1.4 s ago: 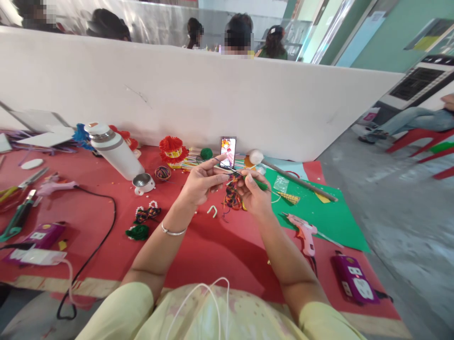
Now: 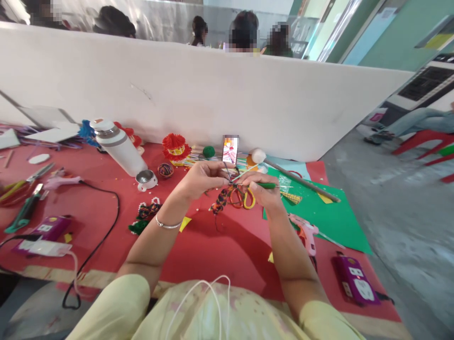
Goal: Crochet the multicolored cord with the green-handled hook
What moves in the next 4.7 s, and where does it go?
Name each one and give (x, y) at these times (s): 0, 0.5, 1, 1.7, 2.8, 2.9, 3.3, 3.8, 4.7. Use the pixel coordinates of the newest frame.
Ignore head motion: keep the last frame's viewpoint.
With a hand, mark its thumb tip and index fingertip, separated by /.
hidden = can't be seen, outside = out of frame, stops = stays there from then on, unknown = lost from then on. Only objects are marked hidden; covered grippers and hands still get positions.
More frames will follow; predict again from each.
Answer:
green-handled crochet hook: (260, 185) (253, 189) (255, 194) (257, 187) (248, 191) (249, 191) (254, 191) (257, 187) (253, 186)
multicolored crocheted cord: (222, 197) (224, 192) (234, 199) (238, 202) (229, 193) (234, 198) (233, 191) (217, 192) (231, 193)
left hand: (231, 183)/(236, 169) (227, 177)/(228, 161) (229, 177)/(230, 165) (237, 177)/(235, 172) (237, 173)/(224, 146) (237, 174)/(224, 147) (239, 172)/(226, 146) (228, 176)/(228, 156) (235, 177)/(230, 155)
right hand: (249, 184)/(243, 184) (238, 184)/(231, 181) (234, 189)/(230, 184) (240, 180)/(237, 175) (236, 184)/(236, 178) (238, 182)/(237, 174) (241, 183)/(240, 176) (243, 186)/(239, 179) (238, 181)/(235, 175)

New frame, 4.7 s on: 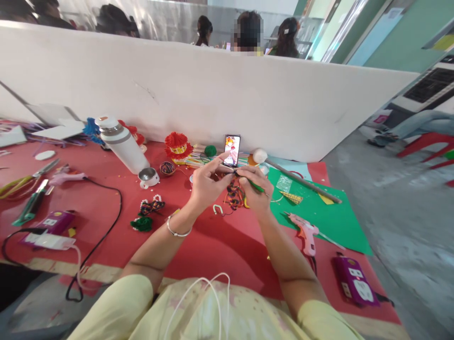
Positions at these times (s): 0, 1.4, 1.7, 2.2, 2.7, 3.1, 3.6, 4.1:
multicolored crocheted cord: (232, 192) (214, 192) (216, 198) (228, 192) (228, 190) (229, 196) (222, 195) (221, 199)
left hand: (236, 176)/(231, 154) (224, 180)/(231, 161) (223, 181)/(231, 164) (230, 177)/(229, 155) (234, 173)/(229, 154) (234, 173)/(231, 157) (229, 175)/(229, 158) (233, 193)/(241, 179)
right hand: (239, 179)/(236, 173) (241, 193)/(238, 183) (242, 196)/(239, 186) (244, 185)/(242, 178) (246, 182)/(241, 176) (246, 185)/(242, 176) (241, 189)/(240, 180) (250, 196)/(243, 192)

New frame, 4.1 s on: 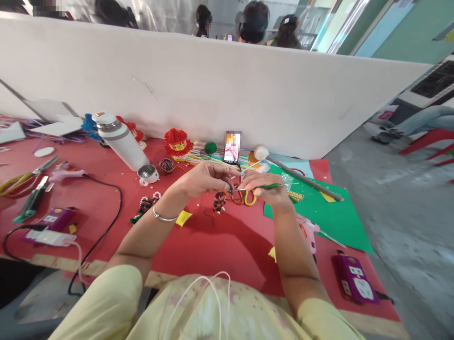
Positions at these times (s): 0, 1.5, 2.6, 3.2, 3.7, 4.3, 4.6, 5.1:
green-handled crochet hook: (262, 187) (259, 185) (256, 178) (264, 175) (264, 177) (264, 179) (264, 179) (261, 183)
multicolored crocheted cord: (220, 197) (231, 190) (238, 201) (244, 195) (233, 190) (232, 191) (238, 193) (236, 191)
left hand: (232, 191)/(241, 177) (230, 169)/(234, 166) (234, 174)/(232, 173) (201, 142)/(226, 146) (244, 180)/(233, 175) (245, 178)/(237, 148) (241, 176)/(231, 145) (241, 175)/(229, 142)
right hand: (250, 195)/(242, 190) (243, 181)/(238, 178) (249, 174)/(241, 174) (263, 172)/(253, 170) (256, 175)/(247, 174) (252, 178)/(245, 173) (252, 176)/(245, 172) (246, 180)/(243, 173)

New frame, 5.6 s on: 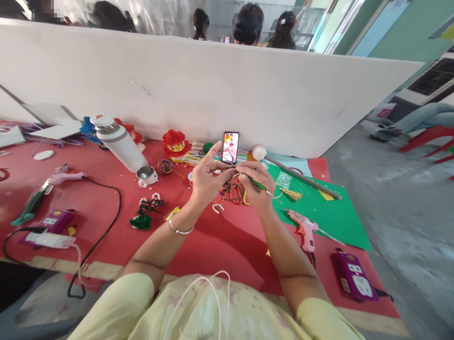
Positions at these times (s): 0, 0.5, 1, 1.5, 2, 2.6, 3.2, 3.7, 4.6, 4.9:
green-handled crochet hook: (255, 184) (255, 182) (259, 183) (263, 185) (255, 183) (259, 180) (263, 183) (252, 185) (264, 178) (257, 185)
multicolored crocheted cord: (227, 187) (228, 193) (221, 194) (217, 195) (226, 192) (223, 194) (215, 199) (231, 191) (222, 192) (224, 192)
left hand: (236, 170)/(221, 141) (235, 170)/(227, 141) (229, 172)/(227, 146) (227, 175)/(229, 150) (233, 171)/(224, 140) (229, 171)/(227, 148) (227, 177)/(232, 155) (234, 172)/(227, 140) (232, 181)/(238, 156) (230, 172)/(230, 149)
right hand: (238, 176)/(236, 169) (241, 183)/(239, 173) (243, 185)/(242, 175) (246, 191)/(241, 182) (238, 179)/(235, 172) (243, 182)/(240, 173) (248, 189)/(240, 183) (239, 177)/(237, 168) (255, 180)/(247, 179) (240, 182)/(236, 177)

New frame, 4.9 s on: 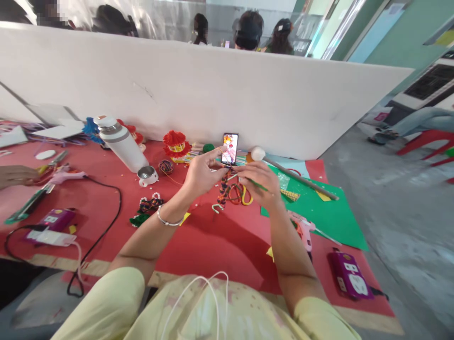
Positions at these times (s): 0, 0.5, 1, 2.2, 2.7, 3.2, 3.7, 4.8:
green-handled crochet hook: (255, 184) (253, 189) (246, 179) (253, 182) (257, 183) (245, 185) (254, 184) (251, 183)
multicolored crocheted cord: (223, 191) (219, 204) (227, 198) (214, 189) (212, 191) (222, 190) (209, 192) (214, 192)
left hand: (230, 172)/(230, 149) (224, 178)/(228, 153) (228, 176)/(232, 153) (219, 176)/(225, 155) (218, 180)/(230, 160) (226, 173)/(229, 155) (214, 174)/(222, 160) (217, 173)/(220, 167)

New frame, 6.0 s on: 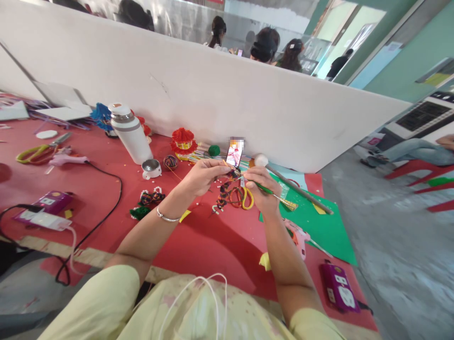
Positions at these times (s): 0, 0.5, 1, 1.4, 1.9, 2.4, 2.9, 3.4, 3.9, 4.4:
multicolored crocheted cord: (223, 193) (224, 193) (225, 194) (225, 194) (225, 193) (224, 192) (224, 192) (227, 193) (228, 194) (234, 195)
left hand: (232, 169)/(230, 173) (233, 168)/(230, 174) (233, 169)/(231, 175) (233, 169)/(230, 175) (233, 169)/(232, 174) (232, 167)/(231, 174) (234, 168)/(232, 173) (238, 169)/(236, 173) (240, 174)/(240, 165) (245, 179)/(242, 163)

